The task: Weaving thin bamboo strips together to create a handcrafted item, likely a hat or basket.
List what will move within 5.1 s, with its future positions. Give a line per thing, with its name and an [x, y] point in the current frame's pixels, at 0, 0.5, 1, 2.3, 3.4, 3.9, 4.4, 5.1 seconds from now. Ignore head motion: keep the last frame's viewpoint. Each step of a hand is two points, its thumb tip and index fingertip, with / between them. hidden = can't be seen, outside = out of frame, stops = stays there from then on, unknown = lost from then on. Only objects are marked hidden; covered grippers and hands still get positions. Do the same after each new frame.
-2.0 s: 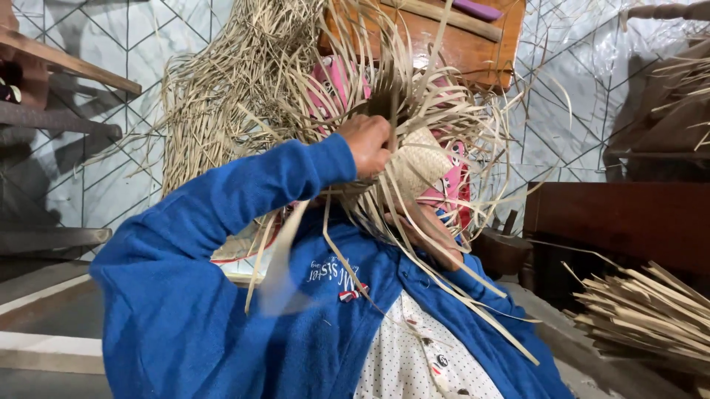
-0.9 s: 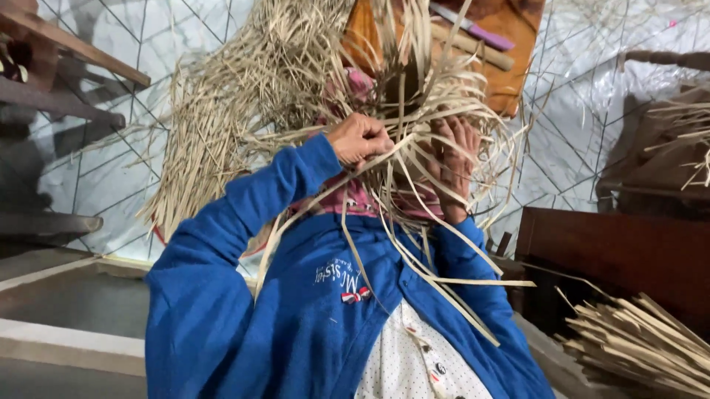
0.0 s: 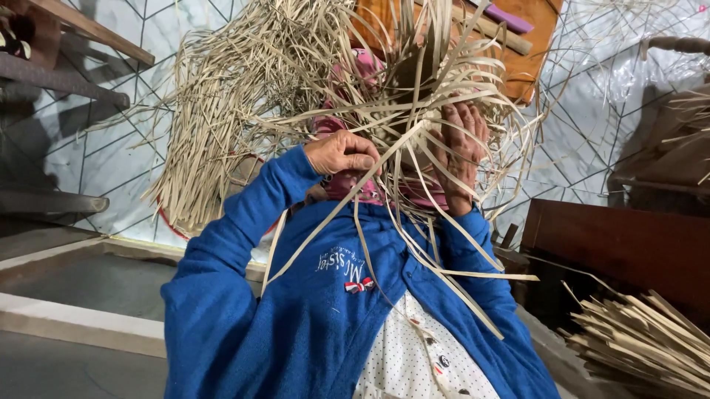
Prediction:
left hand: [374, 163]/[378, 169] [347, 143]/[345, 154] [329, 125]/[325, 131] [387, 136]/[391, 135] [408, 141]/[400, 144] [411, 132]/[405, 144] [415, 149]/[414, 150] [415, 133]/[411, 141]
right hand: [427, 131]/[443, 103] [427, 130]/[443, 99] [421, 135]/[433, 101] [399, 139]/[394, 133] [433, 139]/[424, 152] [414, 151]/[413, 149] [427, 138]/[427, 149] [423, 161]/[418, 160]

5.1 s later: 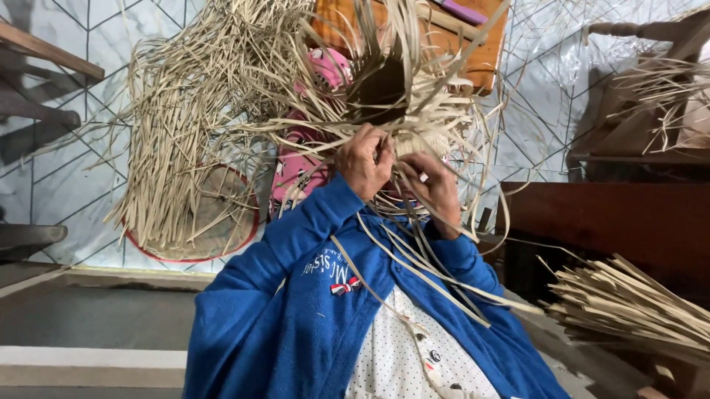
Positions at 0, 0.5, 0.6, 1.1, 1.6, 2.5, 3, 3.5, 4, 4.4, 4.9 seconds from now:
partly woven bamboo basket: [395, 120] [396, 110] [396, 110] [393, 111] [393, 112] [387, 119] [381, 110] [382, 106] [381, 113] [392, 108] [396, 108]
left hand: [389, 139]/[386, 147] [379, 139]/[375, 141] [381, 141]/[381, 137] [394, 142]/[393, 140] [400, 136]/[395, 142] [364, 139]/[365, 148] [363, 182]/[362, 186] [361, 129]/[363, 134] [264, 77]/[265, 89] [150, 55]/[148, 51] [351, 142]/[339, 149]
right hand: [399, 166]/[395, 166] [384, 134]/[379, 118] [389, 133]/[382, 118] [399, 152]/[409, 147] [473, 217]/[470, 204] [399, 146]/[396, 138] [364, 137]/[362, 130] [371, 139]/[367, 139] [365, 149]/[371, 152] [361, 150]/[362, 147] [379, 142]/[377, 136]

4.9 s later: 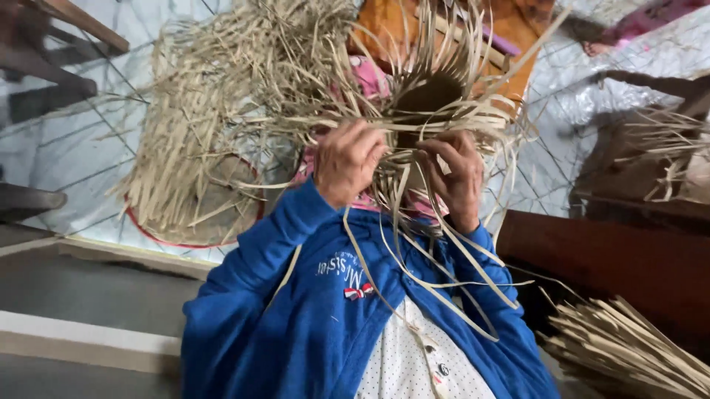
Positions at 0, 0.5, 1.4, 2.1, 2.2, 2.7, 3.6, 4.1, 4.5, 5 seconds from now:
partly woven bamboo basket: [430, 122] [422, 119] [460, 130] stops
thin bamboo strip: hidden [327, 117] [426, 224] [486, 250] [485, 250] [479, 246] [467, 250] [461, 251] [455, 253] [453, 254]
left hand: [391, 149]/[378, 155] [369, 104]/[374, 110] [378, 172]/[391, 180] [472, 202]/[463, 222] [473, 203]/[463, 223] [476, 201]/[462, 224] [468, 205]/[451, 225] [466, 209]/[448, 224] [459, 214]/[440, 226] [455, 216]/[431, 225]
right hand: [420, 153]/[420, 147] [414, 151]/[417, 150] [448, 186]/[444, 172] [477, 212]/[471, 211] [475, 209]/[470, 210] [471, 208]/[467, 208] [460, 211]/[455, 211] [454, 214]/[447, 212] [451, 218]/[442, 216] [446, 217]/[438, 215]

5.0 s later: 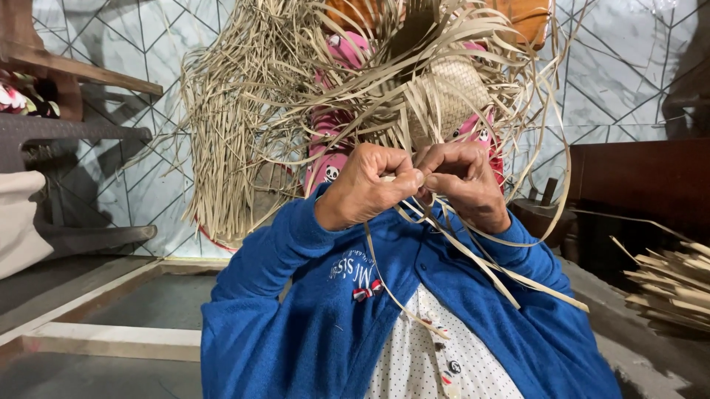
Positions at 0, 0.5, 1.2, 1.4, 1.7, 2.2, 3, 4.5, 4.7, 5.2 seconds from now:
left hand: [426, 182]/[399, 198] [424, 175]/[400, 195] [416, 166]/[409, 183] [415, 169]/[410, 164] [413, 161]/[408, 159] [418, 170]/[415, 167] [411, 177]/[412, 180] [406, 181]/[409, 182] [405, 183]/[408, 183] [407, 193]/[408, 193]
right hand: [422, 184]/[419, 182] [420, 178]/[419, 181] [412, 177]/[415, 162] [411, 178]/[416, 172] [418, 173]/[422, 170] [416, 179]/[421, 176] [420, 182]/[424, 182] [415, 181]/[416, 178] [413, 185]/[416, 181] [418, 192]/[419, 188]

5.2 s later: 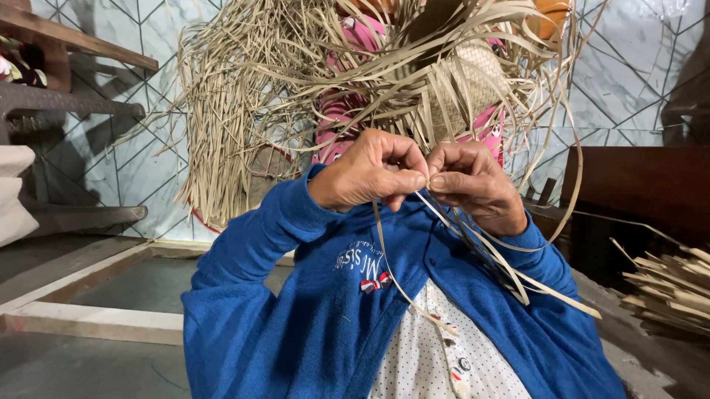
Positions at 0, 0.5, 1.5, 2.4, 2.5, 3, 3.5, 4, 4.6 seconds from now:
thin bamboo strip: [444, 219] [446, 221] [445, 217] [459, 222] [459, 222] [456, 222] [452, 218] stops
left hand: [421, 184]/[422, 184] [423, 194]/[424, 191] [421, 168]/[426, 164] [427, 170]/[433, 180] [427, 171]/[433, 181] [431, 173]/[434, 180] [427, 168]/[429, 172] [426, 167]/[428, 177] [426, 173]/[428, 183]
right hand: [431, 185]/[432, 181] [433, 191]/[437, 187] [435, 169]/[432, 169] [435, 176]/[433, 180] [434, 177]/[432, 181] [435, 175]/[436, 180] [430, 171]/[429, 174] [434, 171]/[432, 173] [430, 180]/[430, 178]

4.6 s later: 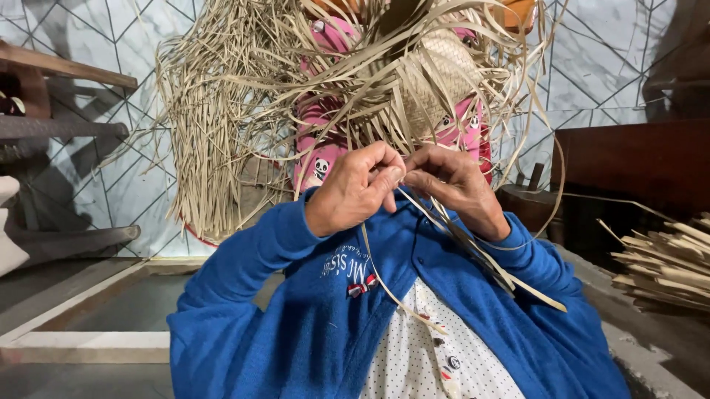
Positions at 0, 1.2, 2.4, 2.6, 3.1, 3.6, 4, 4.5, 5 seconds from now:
thin bamboo strip: [427, 215] [428, 216] [433, 211] [434, 210] [438, 216] [438, 210] [446, 222] [440, 211] [437, 209]
left hand: [398, 170]/[401, 180] [395, 181]/[399, 189] [401, 178]/[405, 181] [404, 175]/[406, 178] [405, 173]/[406, 176] [404, 172]/[404, 175] [409, 169]/[409, 174] stops
right hand: [404, 177]/[404, 174] [407, 184]/[408, 185] [413, 178]/[410, 179] [416, 178]/[413, 177] stops

